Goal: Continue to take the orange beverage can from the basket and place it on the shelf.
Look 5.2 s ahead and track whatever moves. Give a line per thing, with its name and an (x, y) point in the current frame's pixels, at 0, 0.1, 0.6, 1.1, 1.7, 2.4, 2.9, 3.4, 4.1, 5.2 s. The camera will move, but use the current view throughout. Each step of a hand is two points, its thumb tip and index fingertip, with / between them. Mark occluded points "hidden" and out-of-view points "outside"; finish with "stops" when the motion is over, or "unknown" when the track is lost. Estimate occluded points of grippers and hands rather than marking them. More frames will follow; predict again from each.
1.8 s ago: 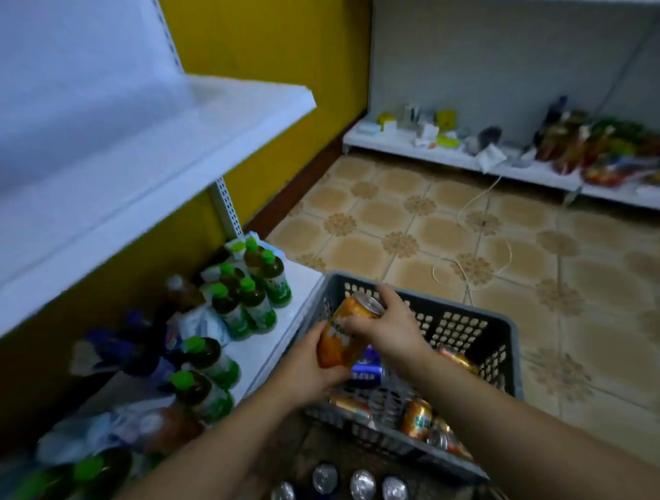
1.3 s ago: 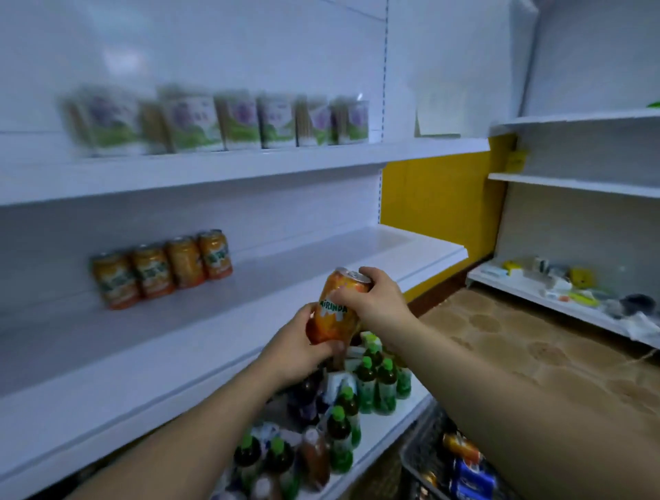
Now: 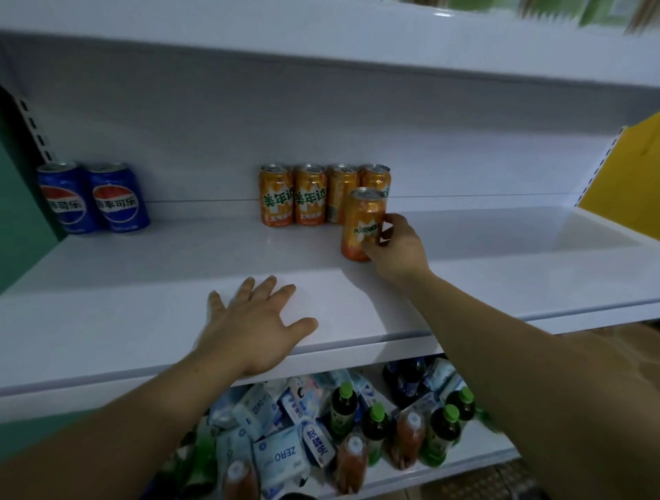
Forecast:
orange Mirinda can: (362, 224) (365, 221) (402, 207) (405, 194) stops
orange Mirinda can: outside outside outside outside outside outside outside outside outside (326, 267)
left hand: (314, 315)/(291, 277) (314, 315)/(291, 277) (318, 316)/(292, 278) (315, 315)/(294, 274) (311, 315)/(289, 279) outside outside outside outside (347, 264)/(331, 208)
right hand: (359, 240)/(380, 216) (348, 241)/(379, 214) (386, 225)/(412, 208) (395, 205)/(423, 194) (422, 243)/(449, 225) outside outside outside outside (344, 316)/(357, 281)

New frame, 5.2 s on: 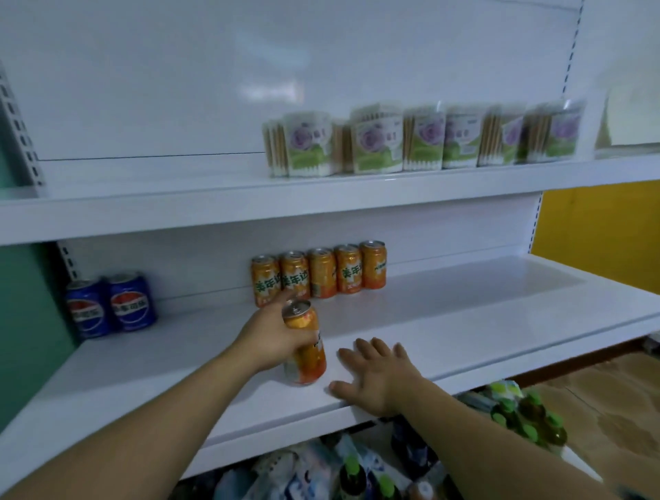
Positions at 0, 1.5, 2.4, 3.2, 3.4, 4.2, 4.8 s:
orange Mirinda can: (304, 342) (271, 294) (266, 295) stops
left hand: (324, 336)/(308, 291) (285, 303)/(260, 287) outside/(557, 484) outside outside outside outside
right hand: (329, 382)/(340, 349) (331, 381)/(339, 350) outside/(624, 470) outside outside outside outside

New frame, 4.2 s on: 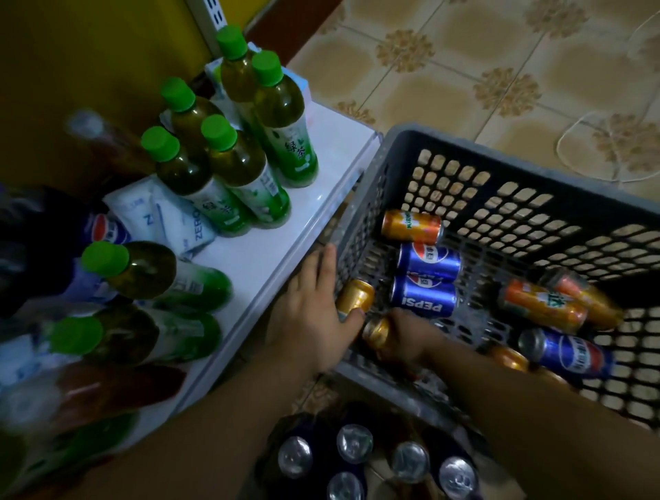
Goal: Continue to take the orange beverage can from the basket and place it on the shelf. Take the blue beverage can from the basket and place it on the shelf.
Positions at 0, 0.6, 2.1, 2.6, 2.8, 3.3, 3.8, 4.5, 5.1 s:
blue Pepsi can: (424, 297) (424, 297) (424, 297) (424, 297) (424, 297) (424, 297) (424, 297) (424, 297) (410, 286)
left hand: (364, 302)/(327, 233) outside/(335, 277) unknown

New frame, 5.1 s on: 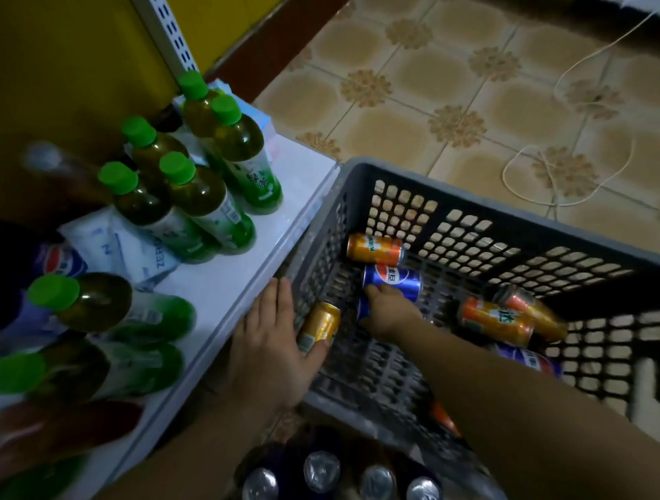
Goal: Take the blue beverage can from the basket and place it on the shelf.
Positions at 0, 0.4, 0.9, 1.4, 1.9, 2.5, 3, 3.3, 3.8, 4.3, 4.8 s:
blue Pepsi can: (373, 307) (370, 318) (392, 395) hidden hidden hidden hidden hidden hidden hidden hidden
left hand: (329, 340)/(284, 282) (326, 340)/(285, 274) outside/(360, 338) unknown
right hand: (362, 319)/(367, 287) (362, 338)/(369, 301) (375, 389)/(443, 231) unknown

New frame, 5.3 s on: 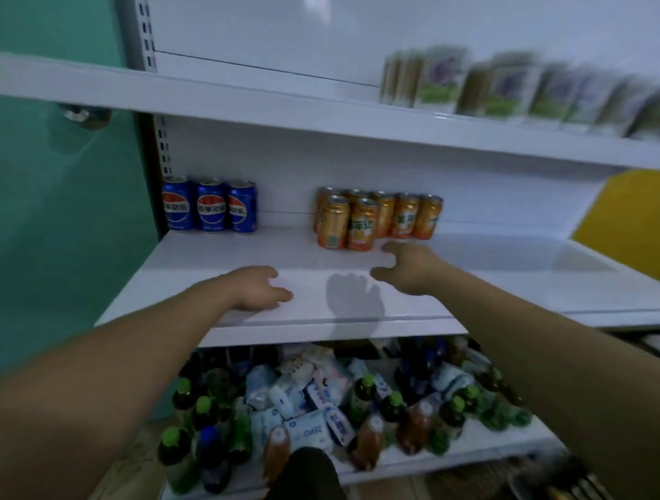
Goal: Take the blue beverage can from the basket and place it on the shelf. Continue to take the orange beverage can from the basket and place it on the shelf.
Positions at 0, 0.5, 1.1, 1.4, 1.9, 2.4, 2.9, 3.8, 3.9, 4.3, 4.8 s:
orange Mirinda can: hidden hidden outside outside outside outside outside (402, 264) (399, 257) (392, 237) (390, 227)
left hand: (292, 294)/(274, 270) outside/(657, 457) outside outside outside outside outside (349, 299)/(330, 273) stops
right hand: (368, 267)/(382, 245) outside outside outside outside outside outside (399, 262)/(412, 231) (396, 254)/(408, 227) (391, 234)/(409, 205) (387, 223)/(406, 197)

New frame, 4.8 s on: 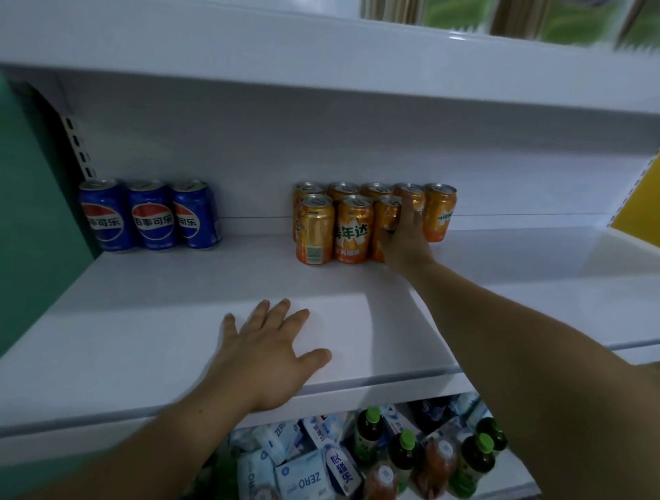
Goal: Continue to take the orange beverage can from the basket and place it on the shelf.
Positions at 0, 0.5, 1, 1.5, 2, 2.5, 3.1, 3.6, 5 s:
orange Mirinda can: outside outside outside outside outside outside outside outside (427, 237)
left hand: (325, 345)/(305, 302) (324, 343)/(302, 302) outside outside outside outside outside outside (343, 347)/(314, 302)
right hand: (382, 225)/(405, 190) (407, 266)/(416, 228) outside outside outside outside outside outside (426, 234)/(448, 210)

